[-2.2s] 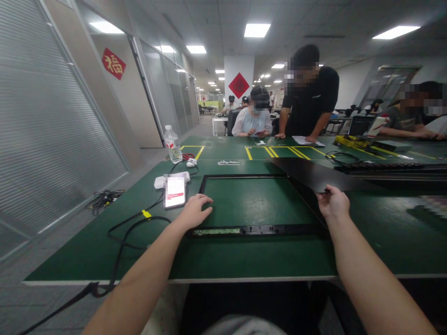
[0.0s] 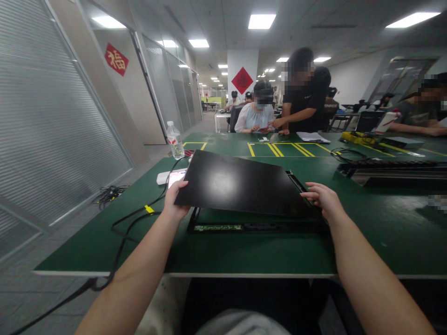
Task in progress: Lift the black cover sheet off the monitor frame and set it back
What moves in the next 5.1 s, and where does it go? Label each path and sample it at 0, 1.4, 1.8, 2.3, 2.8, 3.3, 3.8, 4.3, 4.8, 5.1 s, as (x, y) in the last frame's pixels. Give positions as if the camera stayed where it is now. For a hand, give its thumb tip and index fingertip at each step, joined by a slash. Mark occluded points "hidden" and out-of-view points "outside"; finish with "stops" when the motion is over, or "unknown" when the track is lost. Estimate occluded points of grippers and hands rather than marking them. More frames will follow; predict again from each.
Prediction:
black cover sheet: (241, 184) (250, 191) (251, 191) (251, 191) (251, 192) (249, 194) (248, 197) stops
left hand: (188, 183)/(194, 172) (204, 190)/(209, 181) (205, 191)/(210, 182) (206, 193)/(209, 184) (206, 193)/(207, 184) (206, 194)/(205, 186) (204, 195)/(203, 188) stops
right hand: (307, 190)/(305, 185) (314, 192)/(311, 192) (313, 193)/(311, 195) (311, 194)/(310, 195) (308, 196)/(308, 197) (308, 197)/(306, 201) (307, 201)/(304, 204) (302, 206)/(300, 211) (307, 200)/(306, 207) (311, 199)/(307, 203)

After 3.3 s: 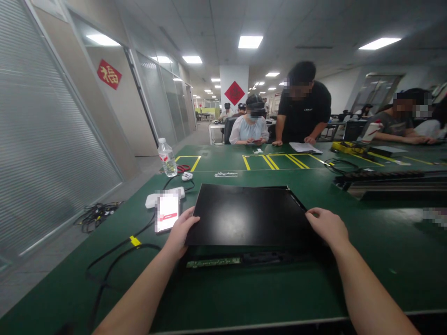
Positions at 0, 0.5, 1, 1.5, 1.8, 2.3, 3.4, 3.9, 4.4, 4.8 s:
black cover sheet: (247, 214) (246, 217) (247, 222) (248, 222) (246, 221) (246, 224) stops
left hand: (201, 218)/(200, 207) (200, 219)/(199, 209) (197, 220)/(196, 212) (198, 219)/(197, 212) (200, 219)/(200, 212) (200, 220)/(197, 216) (204, 216)/(200, 218) (203, 217)/(197, 212) (202, 219)/(200, 212) (201, 218)/(198, 209)
right hand: (308, 215)/(306, 217) (308, 218)/(305, 221) (304, 224)/(301, 229) (308, 217)/(306, 224) (311, 215)/(307, 219) (308, 220)/(304, 221) (308, 209)/(306, 214) (312, 210)/(310, 215) stops

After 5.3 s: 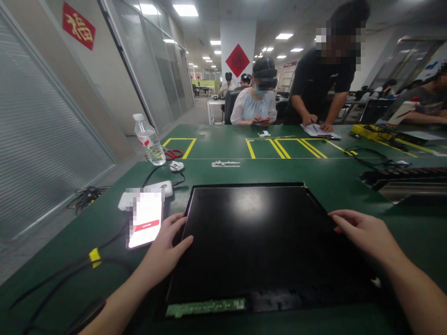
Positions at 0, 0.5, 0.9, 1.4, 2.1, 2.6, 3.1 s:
left hand: (191, 233)/(191, 219) (190, 232)/(191, 219) (190, 231)/(192, 219) (190, 233)/(194, 220) (183, 236)/(186, 232) (190, 231)/(185, 214) (190, 225)/(187, 214)

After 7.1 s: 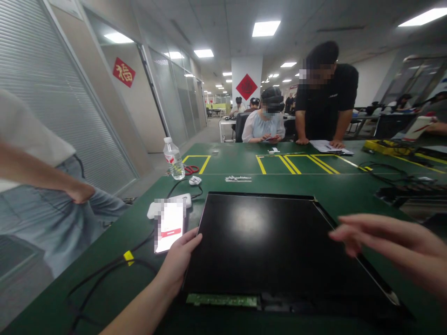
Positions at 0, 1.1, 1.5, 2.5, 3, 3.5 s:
black cover sheet: (265, 240) (259, 233) (261, 226) (333, 212) (369, 206) hidden
left hand: (204, 237)/(207, 227) (210, 234)/(205, 220) (206, 230)/(196, 212) (211, 208)/(211, 207) (219, 257)/(222, 250) (223, 300)/(235, 267)

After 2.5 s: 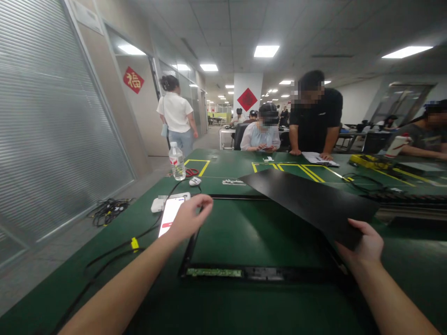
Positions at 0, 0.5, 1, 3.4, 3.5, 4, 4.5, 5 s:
black cover sheet: (312, 212) (342, 207) hidden (258, 219) (252, 218) (245, 218) (248, 220) (252, 223)
left hand: (210, 202)/(210, 201) (214, 244)/(217, 240) (215, 279)/(227, 255) (196, 218)/(202, 205) (193, 216)/(198, 203) (187, 215)/(191, 203) (191, 217)/(192, 203) (200, 222)/(199, 210)

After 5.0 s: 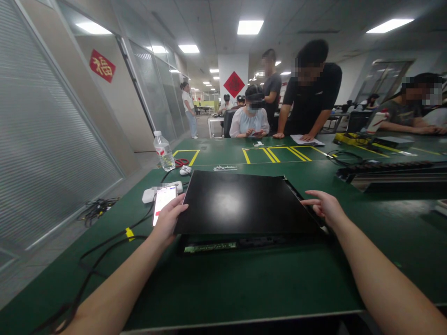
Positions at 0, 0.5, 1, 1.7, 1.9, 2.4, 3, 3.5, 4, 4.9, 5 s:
left hand: (191, 205)/(189, 195) (196, 208)/(195, 197) (198, 211)/(197, 199) (198, 212)/(198, 201) (198, 212)/(199, 201) (198, 213)/(199, 200) (198, 212)/(199, 199) (198, 212)/(200, 199) (200, 213)/(201, 201) (198, 207)/(199, 196) (198, 207)/(199, 196)
right hand: (309, 192)/(306, 192) (308, 193)/(308, 194) (304, 195)/(305, 197) (304, 198)/(302, 199) stops

